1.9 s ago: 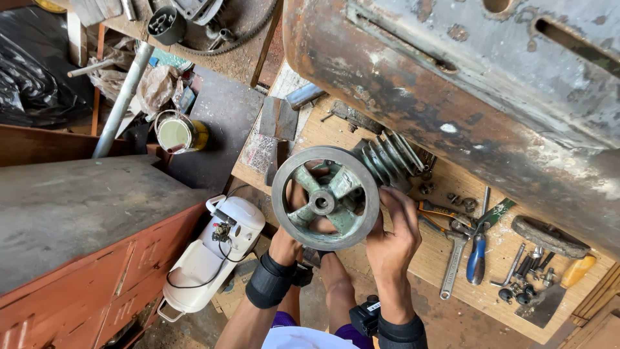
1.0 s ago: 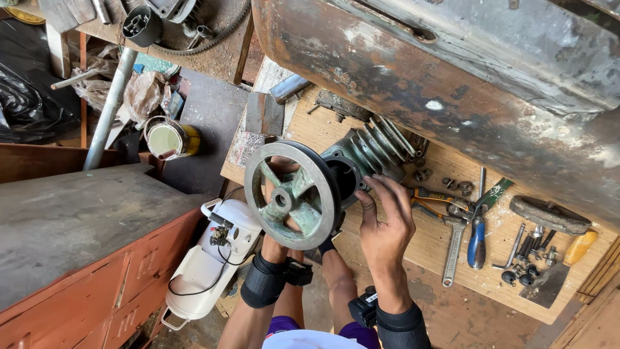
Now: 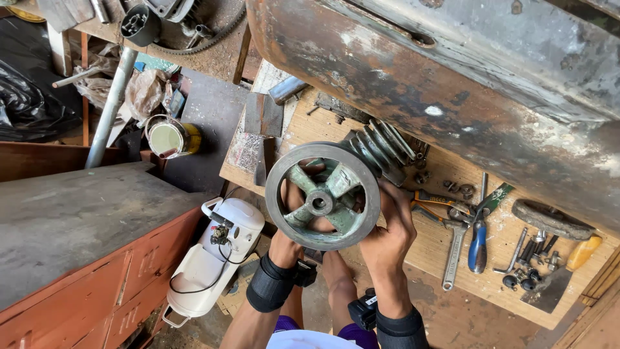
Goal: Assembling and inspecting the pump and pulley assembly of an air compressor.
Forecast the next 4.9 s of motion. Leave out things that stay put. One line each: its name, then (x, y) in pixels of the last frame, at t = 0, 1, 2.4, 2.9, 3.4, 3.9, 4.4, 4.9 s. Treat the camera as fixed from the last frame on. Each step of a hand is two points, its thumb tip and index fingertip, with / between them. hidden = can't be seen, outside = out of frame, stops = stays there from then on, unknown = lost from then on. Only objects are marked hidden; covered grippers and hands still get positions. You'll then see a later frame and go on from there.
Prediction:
green four-spoke metal pulley wheel: (322, 199) (332, 199) (337, 202) (332, 202) (336, 203) (331, 208) stops
left hand: (311, 236)/(302, 209) (353, 225)/(321, 169) (345, 229)/(316, 162) (340, 225)/(312, 167) (327, 218)/(305, 159) (350, 234)/(303, 160) (351, 231)/(320, 170) (354, 234)/(324, 176)
right hand: (360, 203)/(372, 184) (367, 204)/(384, 177) (374, 198)/(386, 172) (368, 199)/(383, 173) (372, 197)/(384, 171) (366, 199)/(378, 171) stops

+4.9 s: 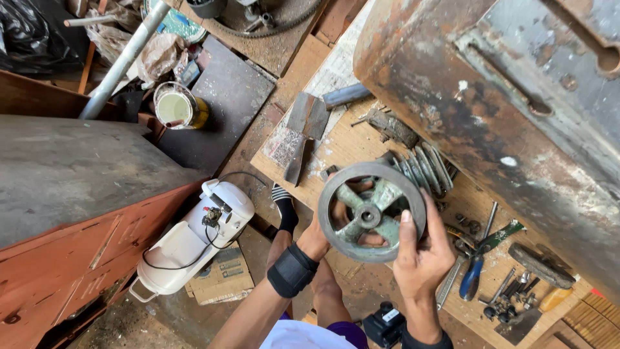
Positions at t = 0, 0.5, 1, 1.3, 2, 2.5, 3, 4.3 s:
green four-spoke metal pulley wheel: (370, 214) (375, 205) (374, 202) (378, 193) (378, 200) (380, 189) (377, 197) (370, 193)
left hand: (383, 247)/(367, 185) (388, 236)/(367, 175) (388, 237)/(370, 176) (394, 233)/(373, 175) (389, 236)/(372, 173) (394, 225)/(375, 174) (389, 230)/(375, 181) (384, 226)/(371, 178)
right hand: (406, 215)/(423, 192) (412, 205)/(426, 182) (411, 202)/(422, 179) (414, 193)/(426, 171) (415, 202)/(428, 179) (417, 192)/(426, 169) (415, 198)/(425, 176) (407, 194)/(418, 169)

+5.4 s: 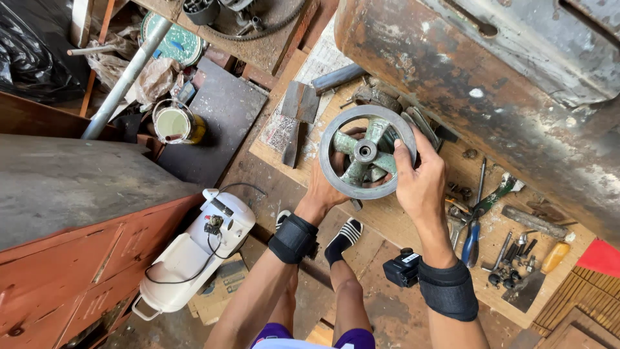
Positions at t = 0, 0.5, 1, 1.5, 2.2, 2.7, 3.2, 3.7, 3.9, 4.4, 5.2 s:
green four-spoke metal pulley wheel: (367, 152) (373, 154) (371, 149) (371, 151) (373, 154) (370, 157) (367, 162) (368, 157) (386, 159) stops
left hand: (383, 184)/(363, 136) (385, 186)/(365, 129) (383, 183)/(369, 134) (375, 178)/(367, 138) (367, 191)/(351, 139) (355, 190)/(339, 143) (357, 195)/(334, 142) (356, 192)/(340, 142) (358, 185)/(344, 137) (378, 200)/(356, 139) (254, 134)/(247, 114)
right hand: (400, 142)/(404, 123) (407, 150)/(415, 129) (404, 147)/(412, 127) (402, 140)/(407, 121) (429, 166)/(426, 147) (406, 177)/(404, 164) (403, 177)/(402, 159) (409, 174)/(409, 159) (414, 181)/(415, 162) (454, 177)/(451, 158) (460, 189)/(455, 171)

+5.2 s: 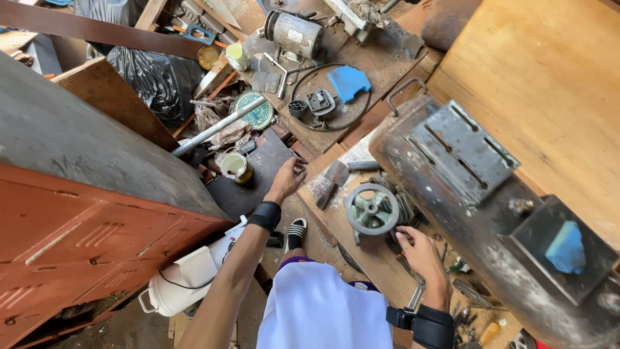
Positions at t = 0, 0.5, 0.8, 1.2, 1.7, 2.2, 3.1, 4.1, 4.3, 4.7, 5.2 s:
round black cup: (297, 109) (297, 109) (297, 109) (309, 99) (333, 124) (342, 124) (343, 124) (352, 139) (362, 152) (397, 198) (425, 268)
bunch of small bolts and washers: (301, 98) (301, 98) (301, 98) (309, 96) (336, 119) (342, 121) hidden (356, 136) (369, 157) (397, 201) (425, 270)
small metal bolt: hidden hidden hidden hidden hidden hidden hidden hidden hidden (439, 216) (447, 264)
left hand: (304, 173)/(304, 162) (291, 119)/(287, 120) (301, 111)/(299, 116) (301, 101)/(301, 99) (322, 117)/(333, 115) (333, 127)/(343, 114) (330, 130)/(342, 118) (341, 141)/(353, 130) (348, 155)/(361, 143) (383, 191)/(396, 179) (416, 261)/(422, 245)
right hand: (400, 234)/(401, 226) (409, 249)/(418, 244) (405, 264)/(414, 263) (402, 222)/(408, 221) (352, 133)/(356, 128) (350, 135)/(355, 129) (340, 130)/(345, 121) (343, 148)/(347, 138) (353, 156)/(360, 147) (431, 215)/(437, 208) (447, 271)/(446, 266)

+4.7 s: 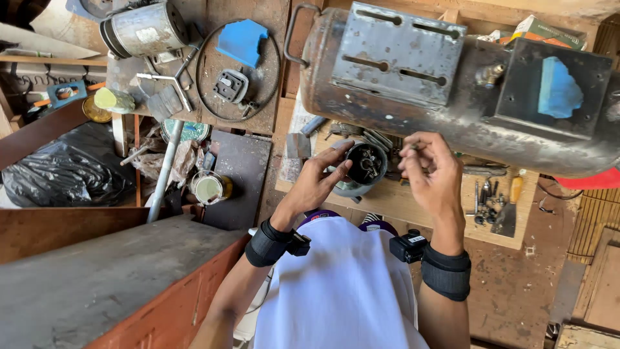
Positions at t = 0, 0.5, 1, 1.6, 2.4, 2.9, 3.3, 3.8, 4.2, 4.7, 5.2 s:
round black cup: (365, 163) (427, 186) (401, 195) (405, 193) (408, 182) (407, 184) (433, 182) (460, 185) stops
bunch of small bolts and washers: (367, 164) (425, 186) hidden hidden hidden hidden (398, 188) stops
small metal bolt: (414, 147) (449, 169) hidden hidden hidden hidden hidden hidden hidden hidden (435, 181)
left hand: (348, 164)/(351, 140) (422, 187)/(417, 167) (399, 191)/(393, 183) (398, 178)/(397, 187) (407, 184)/(396, 180) (403, 181)/(395, 181) (403, 186)/(398, 183) (393, 195)/(393, 186) (396, 182)/(400, 177) (399, 185)/(401, 179) (404, 187)/(400, 181)
right hand: (406, 151)/(406, 142) (454, 176)/(450, 171) (424, 201)/(421, 191) (411, 200)/(411, 182) (415, 188)/(414, 185) (421, 184)/(426, 182) (448, 182)/(439, 188) (475, 184)/(472, 193) (471, 189)/(472, 197) (456, 193)/(453, 187) (434, 185)/(437, 180)

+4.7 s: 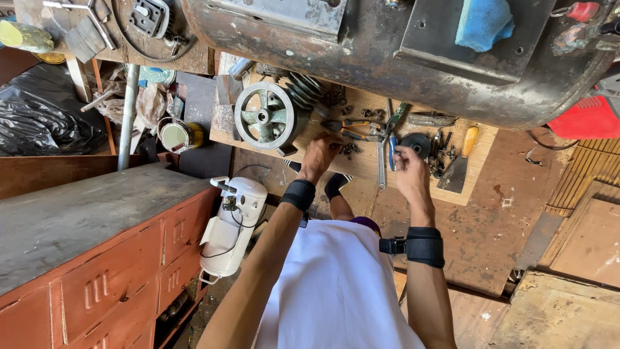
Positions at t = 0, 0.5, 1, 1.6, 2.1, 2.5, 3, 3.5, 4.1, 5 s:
green four-spoke metal pulley wheel: (263, 115) (263, 115) (263, 115) (263, 115) (263, 115) (263, 115) (263, 115) (263, 115) (258, 126) (261, 128)
small metal bolt: hidden (366, 144) (343, 138) (334, 141) (331, 141) (322, 142) (302, 128) hidden hidden hidden
left hand: (339, 147)/(341, 141) (340, 149)/(337, 143) (338, 141)/(338, 132) (330, 146)/(331, 135) (325, 142)/(324, 123) (310, 149)/(310, 133) (227, 159)/(204, 133) (249, 154)/(236, 129) (243, 147)/(225, 122) (231, 136)/(233, 113)
right hand: (398, 157)/(397, 150) (363, 149)/(369, 143) (343, 142)/(345, 134) (338, 145)/(339, 136) (335, 149)/(333, 136) (323, 148)/(324, 137) (301, 134)/(301, 125) (298, 152)/(299, 143) (284, 156)/(283, 148) (285, 153)/(289, 147)

